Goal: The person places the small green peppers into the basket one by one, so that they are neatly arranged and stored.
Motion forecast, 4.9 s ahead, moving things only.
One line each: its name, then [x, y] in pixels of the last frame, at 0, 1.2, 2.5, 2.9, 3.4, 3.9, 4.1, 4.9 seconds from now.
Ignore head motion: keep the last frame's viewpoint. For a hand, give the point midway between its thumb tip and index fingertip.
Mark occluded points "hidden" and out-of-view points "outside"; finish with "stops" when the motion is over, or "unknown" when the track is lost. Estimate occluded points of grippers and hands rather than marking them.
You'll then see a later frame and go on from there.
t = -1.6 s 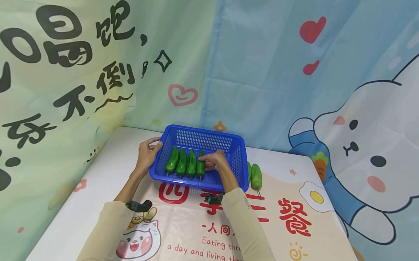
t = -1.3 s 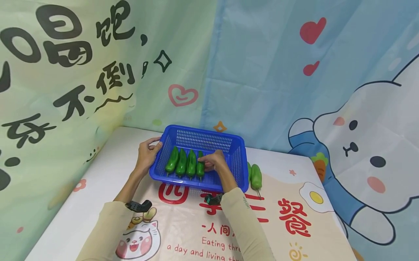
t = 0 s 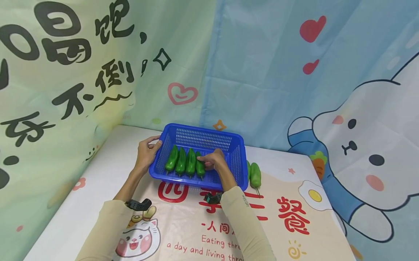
right hand: [212, 156] [222, 149] [249, 147] [259, 151] [268, 161] [272, 169] [268, 171] [264, 172]

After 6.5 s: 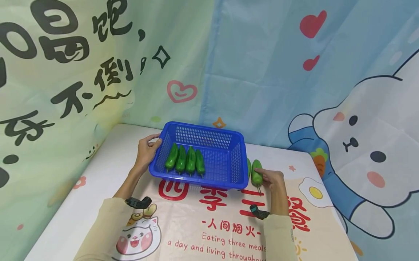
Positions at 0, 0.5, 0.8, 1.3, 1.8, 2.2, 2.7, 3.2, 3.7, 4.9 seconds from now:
light green pepper: [257, 173] [259, 173] [259, 171] [259, 169] [260, 165] [260, 163] [257, 158] [252, 155] [242, 152] [218, 154]
right hand: [265, 171] [267, 170] [267, 169] [267, 166] [266, 163] [267, 161] [264, 156] [259, 152] [248, 149] [224, 153]

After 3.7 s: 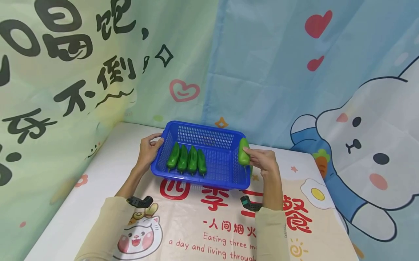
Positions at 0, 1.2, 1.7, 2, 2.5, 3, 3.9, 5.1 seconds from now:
light green pepper: [244, 152] [220, 154] [215, 159] [213, 162] stops
right hand: [250, 150] [226, 153] [223, 156] [222, 158] [219, 160] [218, 160] [221, 158] [229, 151]

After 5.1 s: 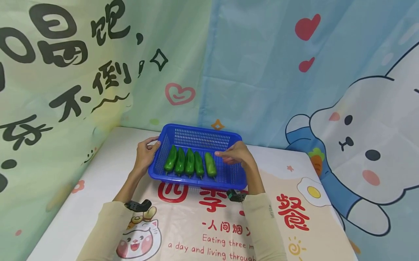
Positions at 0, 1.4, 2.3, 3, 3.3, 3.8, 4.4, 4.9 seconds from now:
right hand: [225, 152] [257, 154] [259, 169] [255, 170] stops

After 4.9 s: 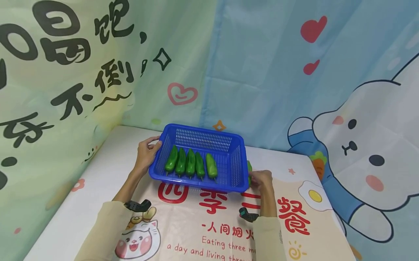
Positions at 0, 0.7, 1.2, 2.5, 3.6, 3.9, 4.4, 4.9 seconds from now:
plump pointed green pepper: [249, 171] [253, 171] [256, 168] [245, 159] [231, 156] [228, 158] [224, 160] [223, 162]
right hand: [255, 173] [260, 169] [263, 166] [250, 155] [237, 154] [234, 155] [230, 157] [227, 159]

